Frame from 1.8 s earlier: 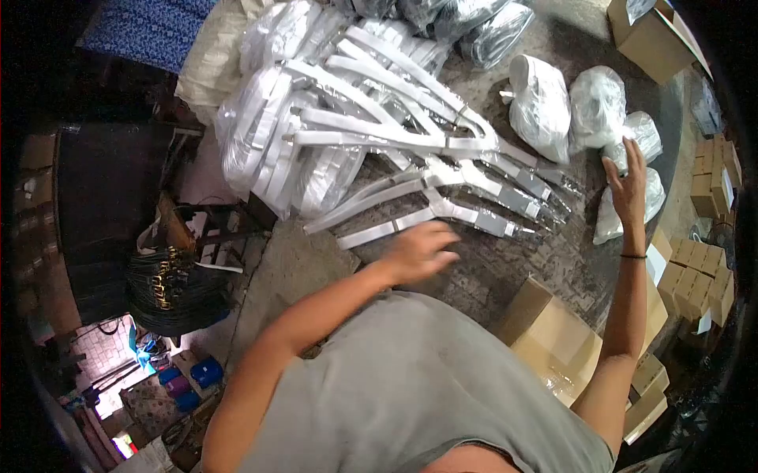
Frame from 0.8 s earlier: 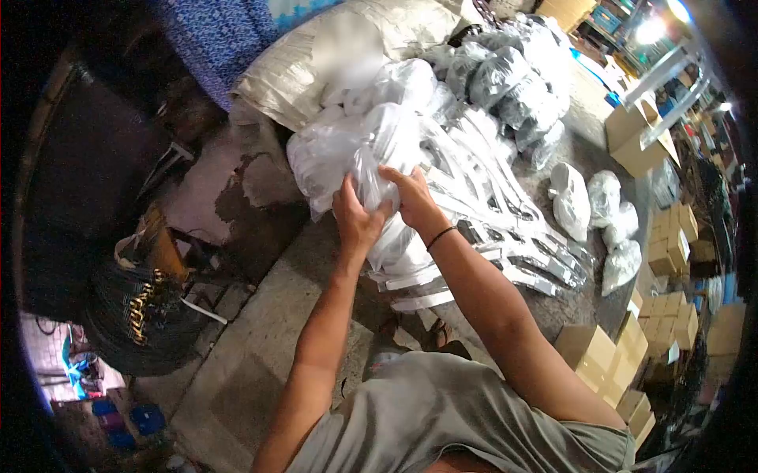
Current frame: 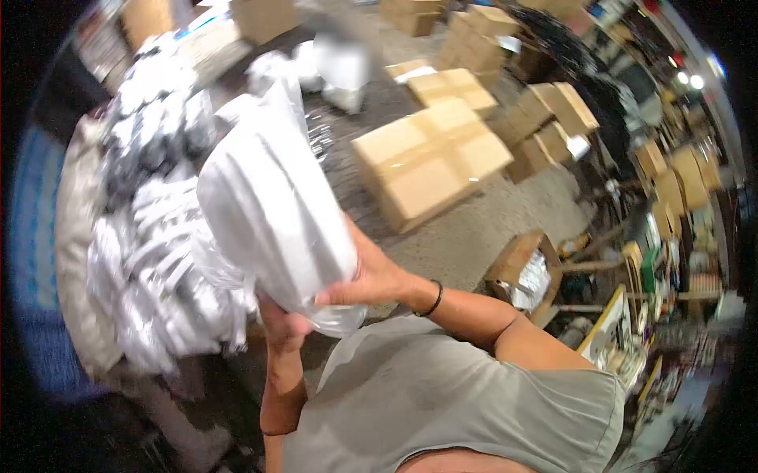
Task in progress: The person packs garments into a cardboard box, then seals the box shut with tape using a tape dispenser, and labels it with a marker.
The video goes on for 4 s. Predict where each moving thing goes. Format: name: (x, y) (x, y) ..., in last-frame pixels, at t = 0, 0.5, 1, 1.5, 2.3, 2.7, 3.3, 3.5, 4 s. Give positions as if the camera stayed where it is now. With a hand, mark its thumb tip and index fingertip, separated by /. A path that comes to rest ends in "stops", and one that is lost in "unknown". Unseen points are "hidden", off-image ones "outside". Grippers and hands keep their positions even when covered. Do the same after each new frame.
clear bag of white straps: (278, 201) (553, 162) (588, 111) (545, 57) outside outside (234, 0) (235, 14) (231, 31)
left hand: (296, 319)/(270, 254) (580, 212)/(562, 185) (593, 126)/(586, 115) (552, 58)/(542, 54) outside outside outside outside/(222, 8) (237, 15)/(223, 25)
right hand: (321, 301)/(322, 195) (573, 195)/(579, 174) (593, 124)/(602, 122) (567, 54)/(569, 52) outside outside outside outside outside

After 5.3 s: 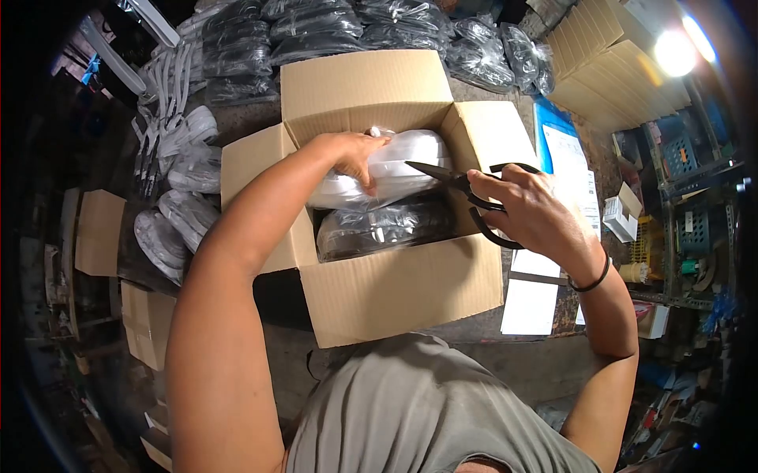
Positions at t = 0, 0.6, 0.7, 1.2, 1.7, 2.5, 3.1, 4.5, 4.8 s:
clear bag of white straps: (385, 168) (382, 169) (382, 167) (383, 168) (392, 165) (385, 149) stops
clear bag of white straps: (189, 218) (189, 218) (189, 218) (189, 218) (189, 218) (189, 218) (192, 211) (397, 215) (384, 210)
black scissors: (471, 189) (459, 172) (455, 167) (454, 156) (534, 258) (497, 288) (474, 305) (474, 305) (489, 306)
left hand: (368, 198)/(384, 136) (370, 195)/(385, 137) (370, 194)/(387, 137) (373, 196)/(383, 138) (401, 217)/(417, 154) (191, 158)/(171, 140) (202, 217)/(210, 225) (370, 230)/(374, 179) (372, 193)/(391, 164)
right hand: (487, 215)/(481, 180) (483, 195)/(474, 164) (476, 187)/(469, 163) (485, 180)/(473, 154) (529, 266)/(543, 245) (469, 295)/(475, 279) (573, 267)/(583, 248) (479, 194)/(477, 166) (495, 280)/(503, 267)

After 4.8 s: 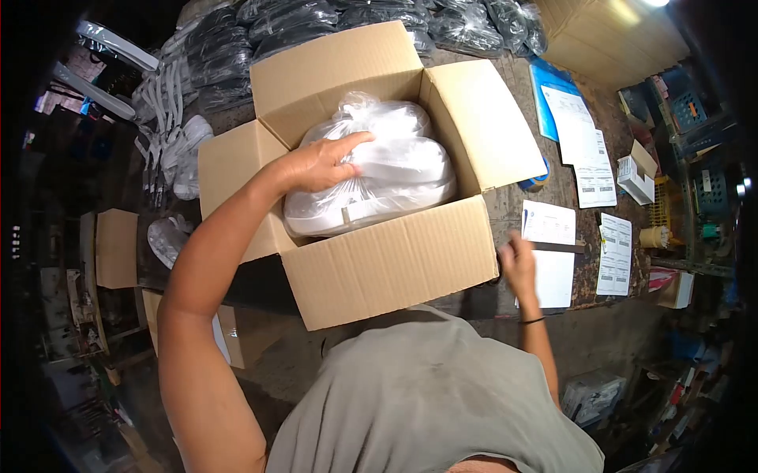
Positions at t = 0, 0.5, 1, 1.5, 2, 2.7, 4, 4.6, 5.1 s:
clear bag of white straps: (371, 184) (382, 185) (380, 188) (373, 188) (399, 174) (373, 187) (371, 199) stops
clear bag of white straps: (169, 240) (169, 240) (169, 240) (169, 240) (169, 240) hidden (174, 242) (254, 100) (364, 129)
black scissors: (499, 276) (530, 274) (577, 269) (458, 202) (564, 214) (587, 265) hidden hidden hidden
left hand: (354, 169)/(371, 139) (385, 170)/(387, 143) (387, 156)/(380, 152) (385, 145)/(373, 145) (398, 194)/(392, 143) (385, 222)/(386, 148) (178, 254)/(181, 252) (328, 313)/(297, 233) (334, 176)/(354, 104)
right hand: (503, 248)/(510, 234) (477, 274)/(493, 248) (570, 286)/(589, 257) (483, 237)/(474, 199) (568, 262)/(582, 213) (589, 278)/(599, 270) (438, 201)/(472, 106) (413, 50)/(387, 3) (399, 149)/(398, 98)

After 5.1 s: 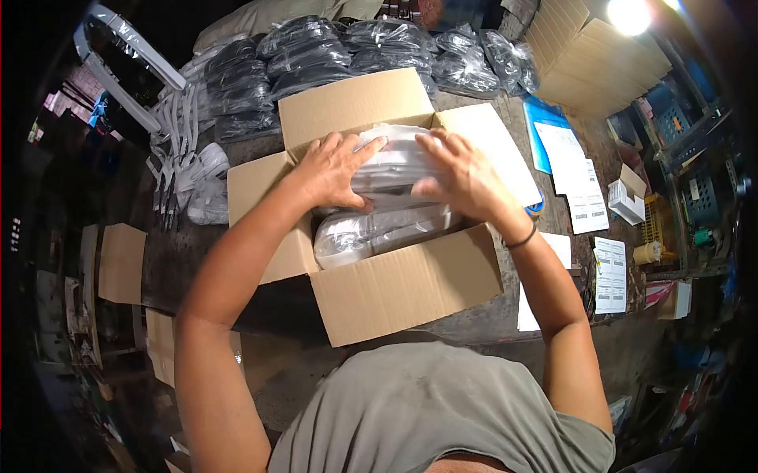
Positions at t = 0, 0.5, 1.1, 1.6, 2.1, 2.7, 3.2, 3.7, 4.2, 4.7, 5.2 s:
clear bag of white straps: (388, 163) (374, 159) (400, 160) (388, 168) stops
clear bag of white straps: (208, 202) (208, 202) (208, 202) (208, 202) (208, 202) (208, 202) (213, 201) (217, 200) (181, 199) (283, 203) (391, 185)
black scissors: hidden hidden (590, 283) (602, 297) (493, 182) (578, 178) (587, 288) (577, 302) stops
left hand: (360, 205)/(381, 140) (394, 206)/(399, 140) (421, 174)/(417, 134) (421, 189)/(405, 125) (427, 188)/(394, 124) (421, 185)/(398, 123) (173, 187)/(166, 184) (243, 276)/(255, 279) (177, 213)/(187, 203) (372, 274)/(362, 232) (391, 249)/(362, 168)
right hand: (422, 181)/(422, 137) (434, 179)/(413, 139) (592, 305)/(597, 295) (594, 314)/(610, 300) (523, 212)/(516, 169) (586, 193)/(582, 149) (583, 297)/(594, 290) (601, 302)/(613, 290) (590, 231)/(614, 204) (416, 237)/(469, 90) (447, 192)/(454, 159)

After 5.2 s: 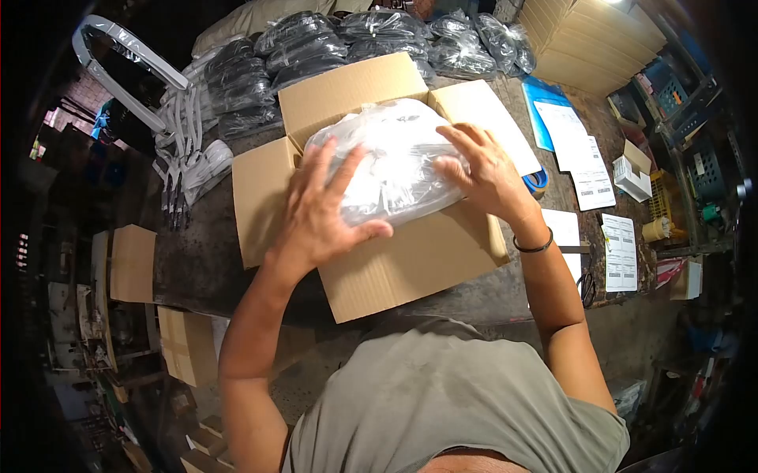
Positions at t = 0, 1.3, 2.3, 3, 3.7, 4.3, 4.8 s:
clear bag of white straps: (388, 163) (411, 183) (395, 180) (406, 171) (389, 166) (392, 179) (391, 176)
black scissors: (587, 284) (585, 281) (505, 182) (596, 275) hidden hidden hidden
left hand: (387, 218)/(355, 142) (422, 182)/(409, 138) (422, 187)/(409, 141) (419, 174)/(395, 130) (395, 196)/(372, 133) (394, 214)/(371, 143) (395, 214)/(364, 150)
right hand: (440, 164)/(446, 133) (585, 290)/(597, 275) (534, 215)/(522, 175) (603, 278)/(613, 270) (407, 182)/(393, 115) (410, 199)/(395, 130) (380, 185)/(370, 139)

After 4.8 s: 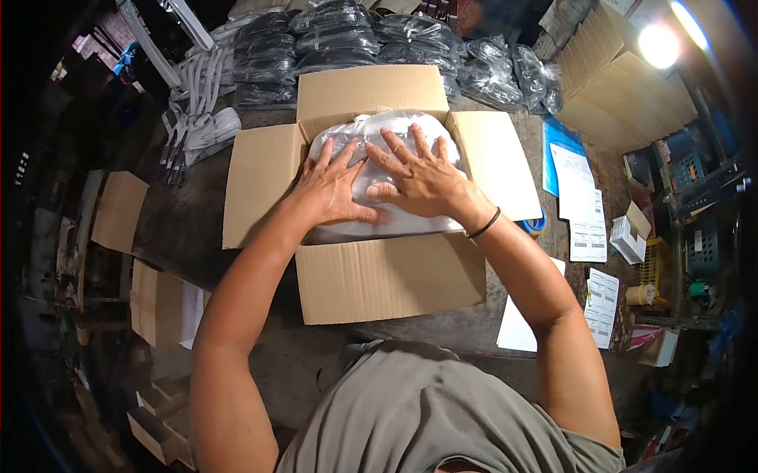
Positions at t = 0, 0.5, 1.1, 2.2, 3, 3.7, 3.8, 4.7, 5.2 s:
clear bag of white straps: (385, 187) (383, 184) (387, 187) (363, 179) (363, 179) (371, 131) (374, 131) hidden hidden
brown cardboard box: (381, 195) (381, 195) (379, 197) (368, 190) (376, 189) (375, 164) (376, 163) (376, 189) (402, 258)
left hand: (379, 228)/(363, 155) (387, 228)/(367, 144) (412, 230)/(415, 161) (347, 170)/(322, 110) (350, 222)/(363, 184) (319, 182)/(294, 155) (318, 172)/(290, 151) (307, 160)/(296, 138) (384, 258)/(387, 220)
right hand: (370, 196)/(371, 145) (394, 166)/(387, 133) (455, 210)/(453, 180) (426, 197)/(422, 164) (459, 220)/(447, 200) (452, 180)/(454, 147) (444, 146)/(462, 111) (449, 153)/(452, 123) (493, 212)/(497, 175)

